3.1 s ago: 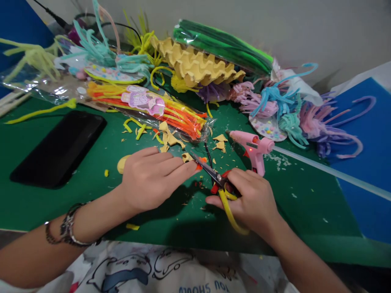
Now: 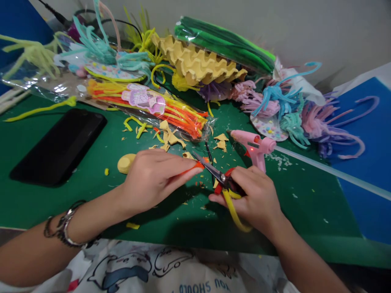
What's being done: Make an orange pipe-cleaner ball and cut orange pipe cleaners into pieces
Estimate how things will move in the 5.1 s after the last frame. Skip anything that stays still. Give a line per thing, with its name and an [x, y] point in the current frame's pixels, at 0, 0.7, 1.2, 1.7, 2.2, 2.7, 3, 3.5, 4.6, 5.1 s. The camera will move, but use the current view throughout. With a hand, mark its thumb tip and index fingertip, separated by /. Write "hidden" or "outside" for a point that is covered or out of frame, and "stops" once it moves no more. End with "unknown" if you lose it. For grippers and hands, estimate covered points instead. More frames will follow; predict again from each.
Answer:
red and yellow handled scissors: [223, 178] [225, 176] [224, 180] [223, 177] [223, 179] [226, 154] [215, 157] stops
orange pipe-cleaner ball with stem: [199, 165] [202, 164] [203, 164] [201, 165] [202, 167] [187, 161] [185, 165] [192, 180] [159, 224] [172, 230]
left hand: [202, 170]/[195, 174] [193, 169]/[192, 168] [195, 170]/[188, 173] [195, 169]/[186, 172] [196, 170]/[191, 168] [198, 162]/[198, 173] [197, 165]/[200, 174] [205, 184]/[196, 194] [208, 194]/[198, 208] [213, 186]/[188, 204]
right hand: [210, 192]/[234, 194] [212, 192]/[231, 181] [212, 193]/[235, 190] [208, 200]/[229, 183] [209, 194]/[234, 194] [224, 166]/[231, 161] [221, 170]/[225, 163] [214, 190]/[211, 188] [219, 193]/[220, 185] [221, 179]/[227, 179]

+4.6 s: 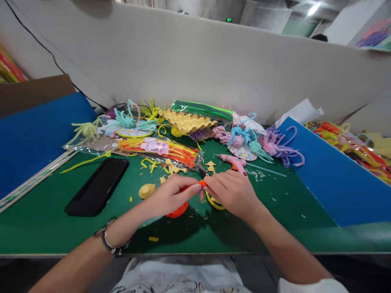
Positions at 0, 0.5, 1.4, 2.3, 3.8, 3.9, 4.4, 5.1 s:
orange pipe-cleaner ball with stem: [178, 208] [186, 207] [187, 195] [188, 195] [187, 198] [187, 198] [187, 198] [192, 193]
left hand: [201, 186]/[198, 201] [202, 180]/[192, 194] [193, 169]/[197, 183] [189, 177]/[190, 189] [193, 217]/[187, 237] [194, 218]/[185, 240] [194, 217]/[193, 242] [179, 204]/[179, 183]
right hand: [205, 184]/[207, 184] [204, 176]/[210, 179] [206, 170]/[202, 163] [186, 194]/[182, 195] [188, 190]/[182, 189] [187, 191]/[182, 190] [187, 191]/[182, 191] [196, 175]/[191, 175]

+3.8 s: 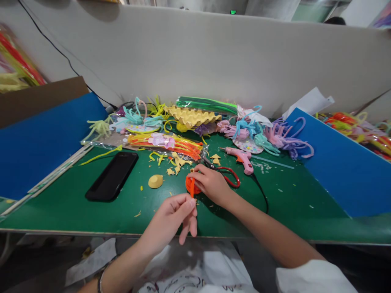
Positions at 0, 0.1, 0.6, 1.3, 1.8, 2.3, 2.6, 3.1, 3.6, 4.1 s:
orange pipe-cleaner ball with stem: [193, 185] [192, 185] [193, 184] [197, 181] [199, 179] [204, 172] [204, 172] [201, 170] [198, 167] [201, 164]
left hand: [199, 198]/[193, 217] [199, 199]/[192, 219] [199, 198]/[199, 220] [186, 188]/[185, 171] [200, 192]/[193, 172] [206, 183]/[204, 168] [204, 177]/[203, 167] [203, 178]/[200, 161] [197, 170]/[198, 162] [203, 168]/[197, 160]
right hand: [194, 179]/[188, 179] [193, 180]/[188, 179] [192, 180]/[188, 180] [201, 165]/[197, 165] [203, 161]/[205, 167] [213, 155]/[213, 161] [209, 161]/[207, 160] [210, 162]/[205, 163] [207, 168]/[201, 162] [206, 174]/[201, 154]

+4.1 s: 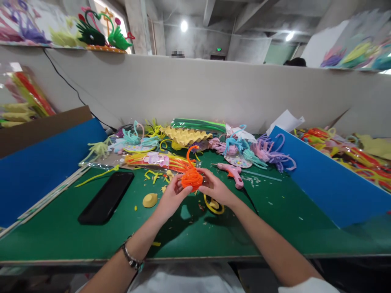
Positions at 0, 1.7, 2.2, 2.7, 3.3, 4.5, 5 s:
orange pipe-cleaner ball with stem: [192, 180] [208, 157] [204, 157] [202, 154] stops
yellow egg-carton cup: [150, 200] [150, 200] [150, 200] [150, 200] [159, 196] [168, 195] [168, 195]
right hand: [196, 190]/[193, 171] [205, 152]/[205, 150] [201, 152]/[200, 150] [210, 147]/[207, 149] [213, 155]/[209, 157] [199, 166]/[194, 169] [187, 169]/[184, 167]

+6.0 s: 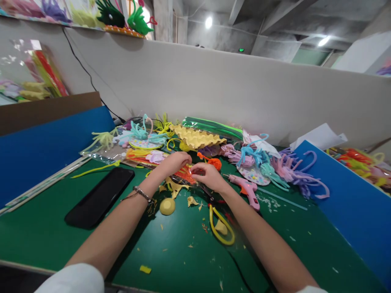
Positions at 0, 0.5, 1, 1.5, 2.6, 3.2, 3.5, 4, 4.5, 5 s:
yellow pipe cleaner: hidden hidden hidden hidden hidden hidden [204, 163] [212, 154] [218, 158] [214, 157]
left hand: [186, 161]/[190, 165] [187, 158]/[190, 163] [187, 160]/[191, 163] [187, 186]/[196, 159] [188, 175]/[195, 163] [193, 175]/[197, 165] [193, 174]/[197, 162] [192, 171]/[195, 161] [193, 173]/[193, 163] [193, 179]/[196, 161]
right hand: [192, 176]/[189, 174] [194, 175]/[187, 177] [194, 175]/[188, 175] [198, 171]/[194, 172] [199, 166]/[198, 168] [205, 166]/[205, 167] [205, 161]/[205, 163] [224, 145]/[227, 149] [225, 160]/[224, 162] [210, 177]/[210, 180]

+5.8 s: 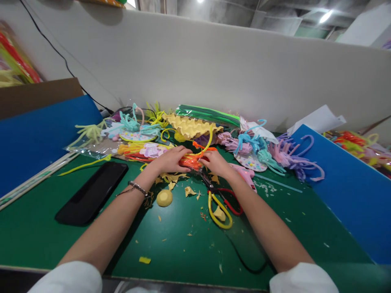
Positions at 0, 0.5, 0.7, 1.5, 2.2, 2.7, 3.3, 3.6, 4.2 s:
bunch of orange pipe cleaners: hidden hidden hidden hidden hidden hidden [199, 156] [209, 149] [228, 132]
left hand: [189, 170]/[192, 153] [189, 170]/[191, 154] [189, 170]/[191, 154] [189, 170]/[191, 156] [190, 169]/[191, 155] [189, 169]/[191, 156] [192, 166]/[192, 153] [189, 157]/[189, 156] [189, 155]/[189, 156]
right hand: [199, 160]/[198, 163] [200, 161]/[199, 158] [203, 160]/[199, 158] [199, 162]/[197, 161] [207, 155]/[200, 155] [199, 162]/[198, 160] [202, 155]/[198, 156] [212, 146]/[211, 154] [244, 126]/[248, 130]

